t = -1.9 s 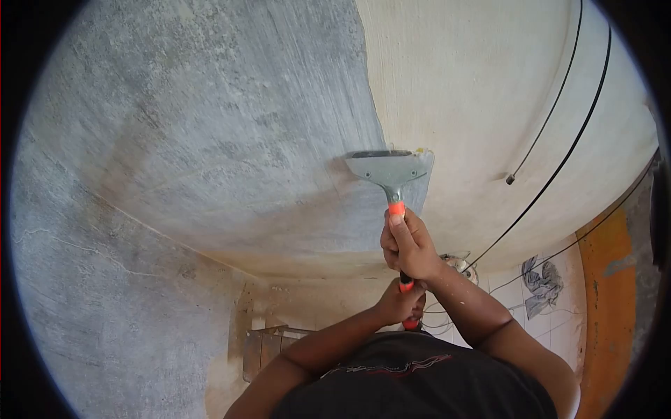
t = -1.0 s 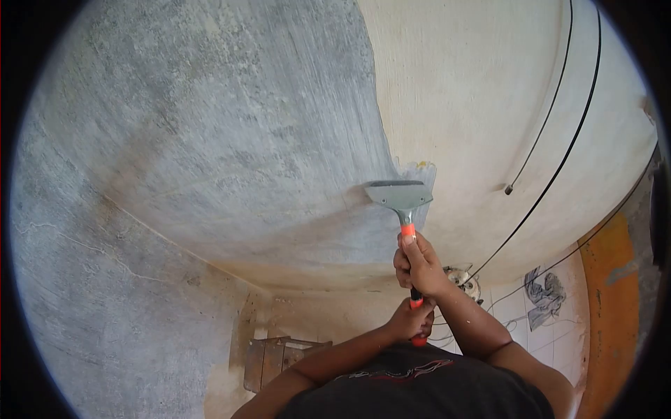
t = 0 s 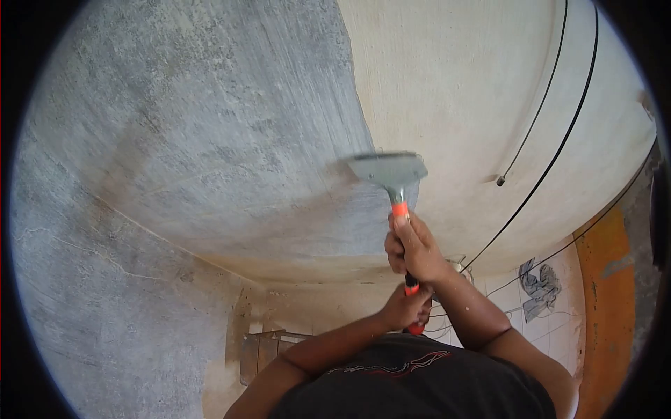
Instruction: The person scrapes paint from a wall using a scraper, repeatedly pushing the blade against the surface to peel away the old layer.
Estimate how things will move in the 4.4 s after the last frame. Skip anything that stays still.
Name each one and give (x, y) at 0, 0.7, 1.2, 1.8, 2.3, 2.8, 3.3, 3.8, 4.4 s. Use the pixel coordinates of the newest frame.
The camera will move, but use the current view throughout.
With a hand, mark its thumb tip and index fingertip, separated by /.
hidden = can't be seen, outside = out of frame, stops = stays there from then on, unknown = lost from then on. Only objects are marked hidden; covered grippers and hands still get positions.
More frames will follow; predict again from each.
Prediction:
metal paint scraper with orange and black handle: (401, 214) (404, 219) (409, 225) (410, 217) (405, 232) (401, 211) (401, 209) (395, 228) (393, 215)
right hand: (399, 216)/(396, 232) (405, 219)/(397, 235) (409, 222)/(402, 239) (411, 219)/(404, 236) (404, 230)/(400, 244) (401, 217)/(399, 231) (401, 212)/(397, 229) (392, 229)/(390, 244) (392, 214)/(388, 231)

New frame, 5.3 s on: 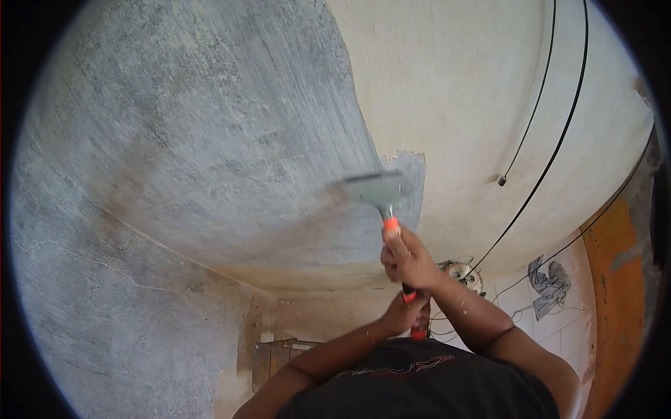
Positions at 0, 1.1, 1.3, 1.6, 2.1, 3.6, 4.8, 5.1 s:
metal paint scraper with orange and black handle: (392, 228) (385, 231) (381, 209) (382, 215) (400, 239) (384, 226) (397, 217) (397, 216)
left hand: (428, 290)/(422, 305) (421, 293)/(415, 310) (419, 280)/(413, 295) (420, 282)/(415, 297) (404, 298)/(403, 293) (387, 283)/(386, 302) (394, 279)/(392, 300) (395, 278)/(391, 299)
right hand: (388, 227)/(386, 241) (379, 233)/(378, 247) (379, 212)/(377, 230) (380, 215)/(376, 233) (400, 219)/(385, 222) (386, 192)/(368, 214) (407, 180)/(387, 201) (405, 181)/(386, 200)

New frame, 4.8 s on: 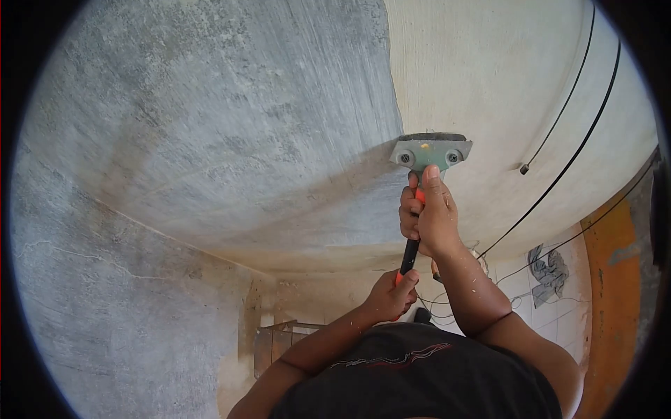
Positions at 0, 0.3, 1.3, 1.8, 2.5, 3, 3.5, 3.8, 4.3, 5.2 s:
metal paint scraper with orange and black handle: (420, 203) (420, 203) (418, 200) (416, 211) (418, 212) (420, 192) (422, 193) (418, 185) (420, 220) (429, 193)
left hand: (413, 269)/(409, 290) (413, 268)/(408, 289) (409, 266)/(403, 290) (410, 275)/(402, 298) (407, 277)/(398, 301) (407, 263)/(399, 289) (409, 262)/(402, 289) (407, 259)/(402, 286) (412, 278)/(404, 298) (417, 264)/(409, 286)

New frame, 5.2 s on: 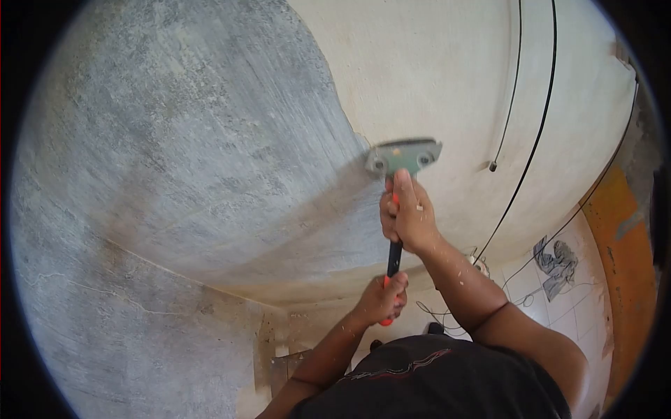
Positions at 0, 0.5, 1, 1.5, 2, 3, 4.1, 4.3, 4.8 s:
metal paint scraper with orange and black handle: (398, 204) (398, 207) (405, 207) (403, 209) (400, 210) (398, 202) (392, 202) (392, 195) (391, 193)
left hand: (401, 270)/(398, 292) (405, 270)/(404, 293) (414, 270)/(413, 295) (413, 272)/(412, 297) (411, 273)/(410, 297) (408, 272)/(403, 295) (408, 270)/(407, 296) stops

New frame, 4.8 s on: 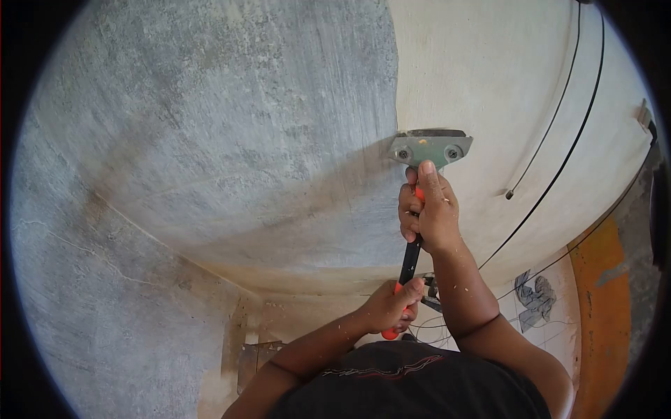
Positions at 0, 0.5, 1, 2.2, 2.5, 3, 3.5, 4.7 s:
metal paint scraper with orange and black handle: (421, 201) (421, 196) (419, 196) (414, 194) (413, 201) (414, 204) (414, 197) (420, 236)
left hand: (416, 277)/(408, 304) (418, 273)/(409, 300) (413, 273)/(405, 299) (406, 273)/(395, 299) (404, 280)/(396, 307) (407, 283)/(398, 307) (407, 276)/(397, 301) (417, 292)/(406, 313)
right hand: (431, 161)/(410, 183) (431, 154)/(410, 180) (431, 154)/(409, 178) (425, 149)/(402, 173) (425, 159)/(402, 183) (425, 162)/(404, 183) (429, 156)/(405, 178) (433, 202)/(414, 221)

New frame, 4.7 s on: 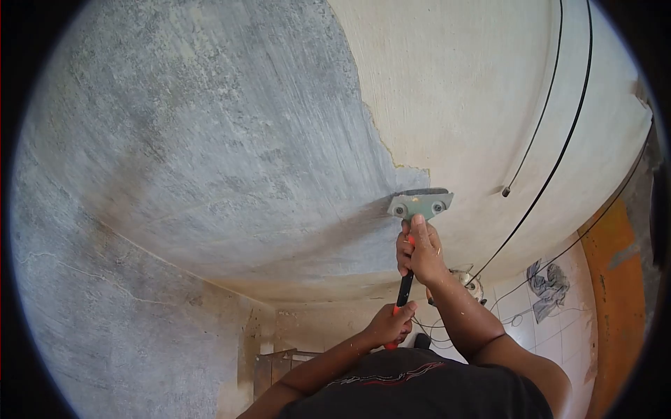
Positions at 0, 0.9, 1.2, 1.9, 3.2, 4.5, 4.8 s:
metal paint scraper with orange and black handle: (412, 245) (413, 245) (417, 232) (413, 235) (418, 244) (418, 242) (418, 212)
left hand: (414, 301)/(405, 321) (413, 302)/(410, 324) (415, 296)/(413, 320) (409, 294)/(409, 320) (414, 304)/(407, 328) (420, 302)/(412, 325) (418, 284)/(409, 309)
right hand: (420, 211)/(403, 231) (419, 208)/(404, 228) (424, 197)/(409, 218) (418, 199)/(406, 222) (424, 205)/(410, 226) (424, 206)/(415, 230) (419, 171)/(410, 201)

